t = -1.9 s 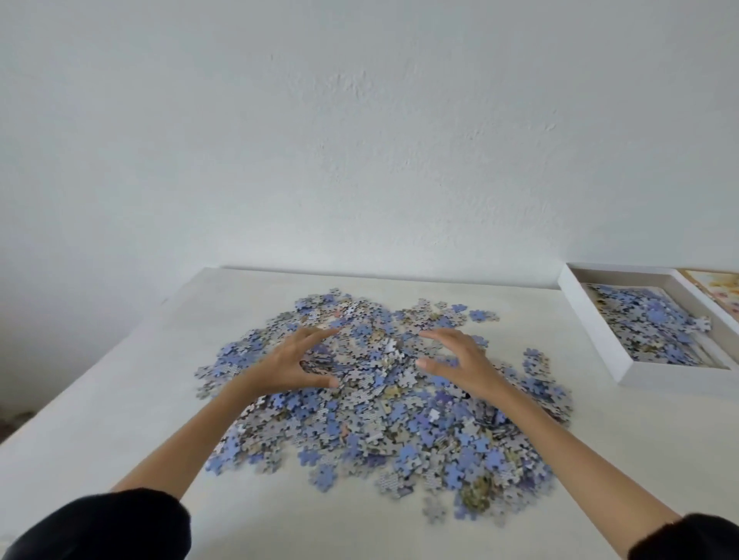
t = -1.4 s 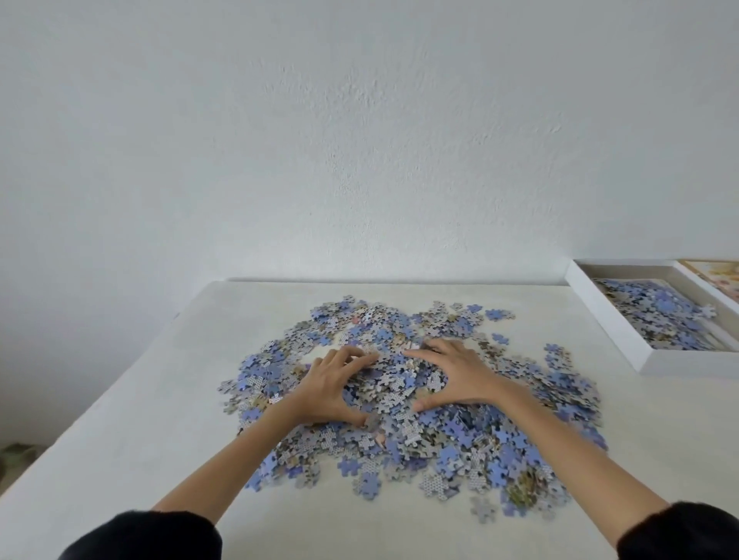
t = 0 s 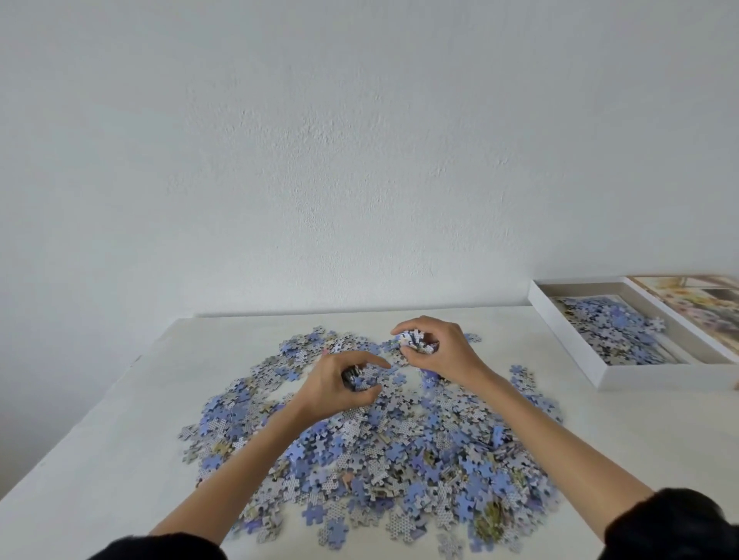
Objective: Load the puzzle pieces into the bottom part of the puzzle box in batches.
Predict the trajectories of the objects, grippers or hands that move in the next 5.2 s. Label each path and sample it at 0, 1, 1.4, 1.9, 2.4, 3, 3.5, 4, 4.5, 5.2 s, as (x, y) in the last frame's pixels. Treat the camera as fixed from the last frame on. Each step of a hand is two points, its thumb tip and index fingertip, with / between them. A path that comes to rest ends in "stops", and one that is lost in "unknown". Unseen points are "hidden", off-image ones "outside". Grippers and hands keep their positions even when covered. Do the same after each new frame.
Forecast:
handful of puzzle pieces: (360, 378) (607, 303) (654, 313) hidden hidden hidden hidden hidden hidden hidden
handful of puzzle pieces: (416, 342) (618, 266) (628, 280) hidden hidden hidden hidden hidden hidden hidden
handful of puzzle pieces: hidden hidden hidden hidden hidden hidden (314, 444) (317, 415) (349, 378) (401, 371)
handful of puzzle pieces: hidden hidden hidden hidden hidden hidden (357, 415) (376, 381) (402, 343) (451, 375)
left hand: (384, 387)/(393, 365) (625, 315)/(636, 301) (672, 323)/(679, 309) (669, 336)/(663, 331) (594, 324)/(595, 320) (342, 413)/(341, 370) (332, 470)/(330, 382) (337, 420)/(341, 406) (369, 381)/(375, 372) (425, 369)/(433, 366)
right hand: (402, 349)/(393, 333) (601, 271)/(594, 258) (615, 283)/(606, 275) (606, 284)/(599, 284) (555, 281)/(548, 276) (372, 394)/(367, 356) (340, 441)/(340, 387) (366, 397)/(360, 380) (384, 348)/(379, 335) (458, 375)/(434, 371)

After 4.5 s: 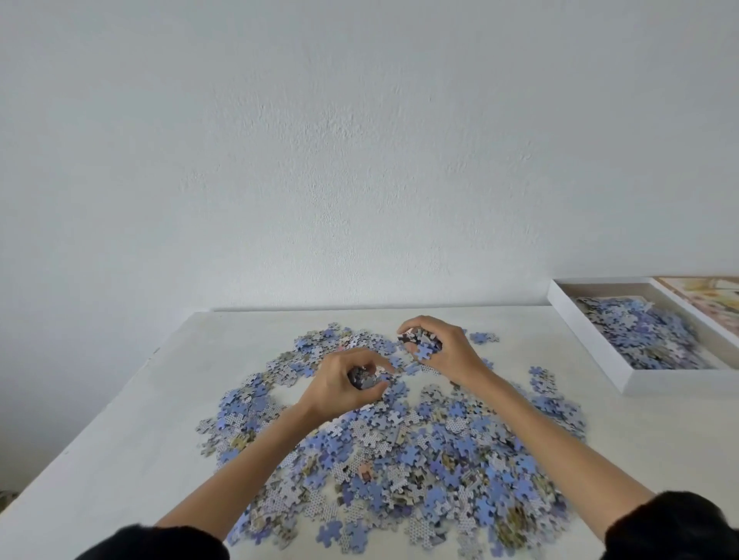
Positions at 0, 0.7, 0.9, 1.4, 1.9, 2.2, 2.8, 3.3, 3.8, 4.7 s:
handful of puzzle pieces: (367, 376) (420, 370) (422, 374) (474, 359) (621, 324) (669, 323) hidden hidden hidden hidden
handful of puzzle pieces: (421, 342) (470, 375) (471, 380) (544, 328) (655, 289) (673, 289) hidden hidden hidden hidden
left hand: (388, 380)/(394, 371) (445, 368)/(453, 366) (448, 373)/(454, 371) (500, 361)/(506, 356) (645, 330)/(654, 326) (687, 329)/(698, 326) (693, 321)/(685, 328) (538, 307)/(535, 317) (336, 362)/(336, 361) (282, 361)/(273, 350)
right hand: (402, 347)/(398, 333) (477, 375)/(452, 371) (470, 381)/(460, 378) (526, 335)/(520, 327) (636, 297)/(631, 287) (650, 296)/(651, 288) (637, 296)/(633, 295) (540, 294)/(532, 291) (402, 366)/(393, 353) (435, 344)/(438, 328)

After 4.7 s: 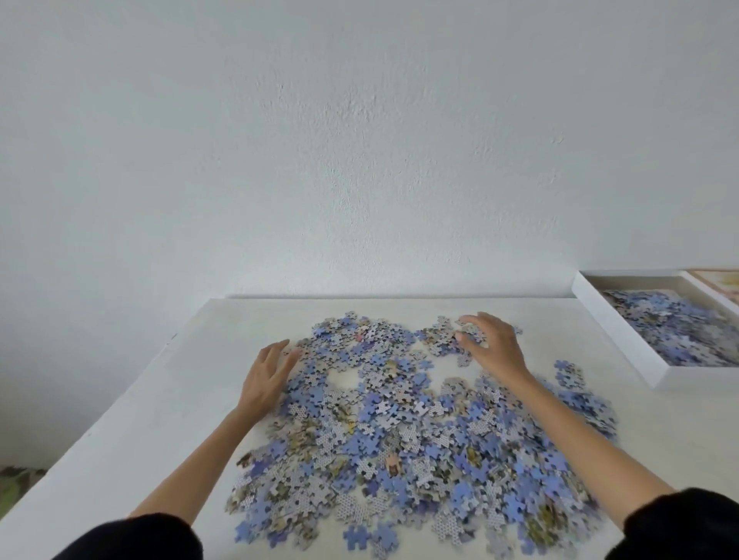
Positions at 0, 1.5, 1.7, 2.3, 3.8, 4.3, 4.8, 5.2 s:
large pile of blue puzzle pieces: (404, 433) (409, 420) (410, 418) (420, 432) (420, 431) (417, 431) (424, 439) (421, 439)
left hand: (301, 349)/(290, 338) (366, 302)/(371, 300) (385, 312)/(392, 318) (370, 322)/(377, 325) (345, 346)/(334, 339) (351, 359)/(340, 349) (424, 498)/(419, 390) (429, 451)/(425, 371)
right hand: (457, 336)/(459, 319) (415, 319)/(406, 315) (401, 332)/(396, 321) (452, 338)/(444, 331) (612, 382)/(605, 379) (551, 385)/(549, 378) (482, 495)/(489, 390) (461, 444)/(457, 376)

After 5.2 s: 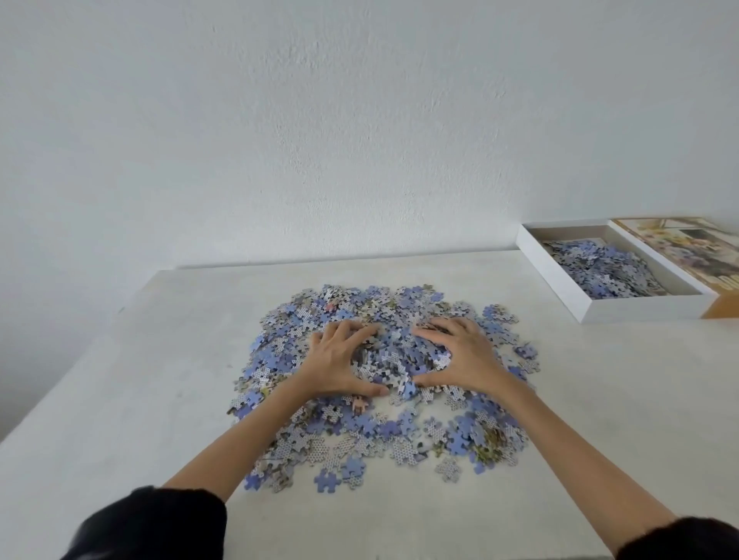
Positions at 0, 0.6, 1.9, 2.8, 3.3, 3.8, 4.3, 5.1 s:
handful of puzzle pieces: (367, 360) (364, 351) (545, 259) hidden hidden hidden hidden hidden
handful of puzzle pieces: (430, 354) (439, 323) (605, 203) hidden hidden hidden hidden hidden
left hand: (385, 388)/(382, 321) (380, 364)/(386, 341) (564, 271)/(569, 257) (641, 267)/(633, 265) (650, 257)/(622, 267) (549, 268)/(542, 273) (346, 366)/(335, 313) (371, 382)/(366, 354)
right hand: (414, 379)/(412, 324) (419, 336)/(417, 318) (585, 216)/(581, 199) (589, 230)/(586, 221) (606, 221)/(602, 214) (540, 236)/(533, 228) (401, 350)/(384, 298) (380, 362)/(380, 324)

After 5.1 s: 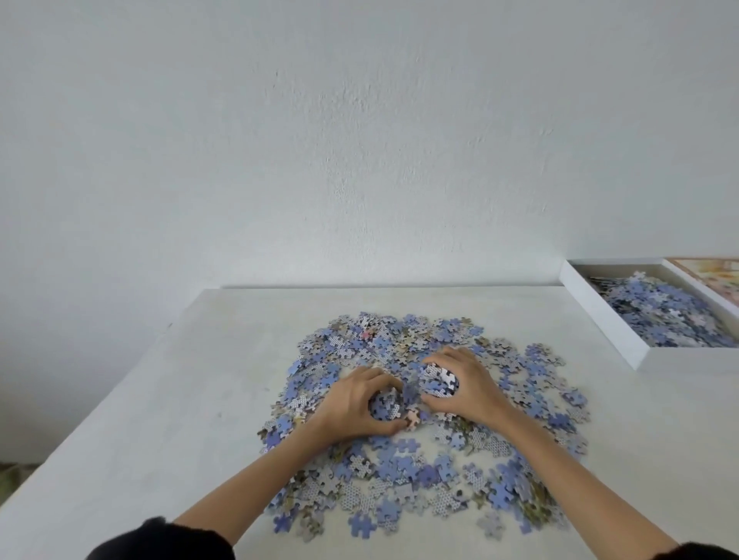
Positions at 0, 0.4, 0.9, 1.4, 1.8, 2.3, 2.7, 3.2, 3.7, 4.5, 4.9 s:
handful of puzzle pieces: (387, 404) (380, 395) (404, 356) (503, 324) (626, 303) (687, 314) hidden hidden hidden hidden hidden
handful of puzzle pieces: (438, 381) (445, 359) (465, 330) (559, 289) (657, 253) (671, 272) hidden hidden hidden hidden hidden
left hand: (408, 419)/(403, 388) (401, 400)/(393, 398) (430, 362)/(430, 352) (532, 331)/(533, 321) (653, 309)/(656, 304) (713, 321)/(715, 317) (712, 318)/(695, 313) (707, 340)/(700, 340) (680, 313)/(653, 302) (627, 292)/(622, 277) (657, 311)/(632, 291)
right hand: (417, 398)/(418, 358) (424, 372)/(424, 341) (444, 345)/(442, 318) (540, 303)/(540, 280) (631, 266)/(631, 245) (655, 281)/(650, 260) (641, 274)/(639, 266) (659, 279)/(636, 279) (657, 285)/(641, 282) (661, 283)/(645, 272) (680, 303)/(664, 302)

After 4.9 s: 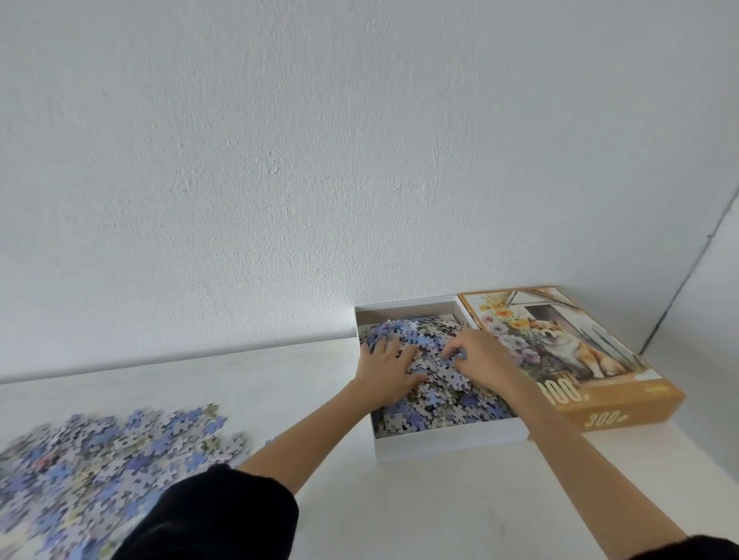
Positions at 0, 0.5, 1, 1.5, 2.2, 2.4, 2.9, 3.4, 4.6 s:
handful of puzzle pieces: hidden hidden hidden hidden hidden hidden outside outside (114, 497)
handful of puzzle pieces: hidden hidden hidden hidden hidden hidden outside (56, 549) (212, 405)
left hand: (426, 371)/(413, 342) (410, 349)/(401, 323) (425, 357)/(410, 332) (404, 374)/(404, 344) (33, 534)/(96, 479) outside outside outside (144, 485)/(151, 483)
right hand: (452, 356)/(439, 355) (422, 354)/(426, 331) (427, 341)/(425, 328) (433, 357)/(428, 327) (145, 457)/(153, 409) outside/(50, 485) outside/(31, 509) outside/(42, 540) (189, 409)/(181, 406)

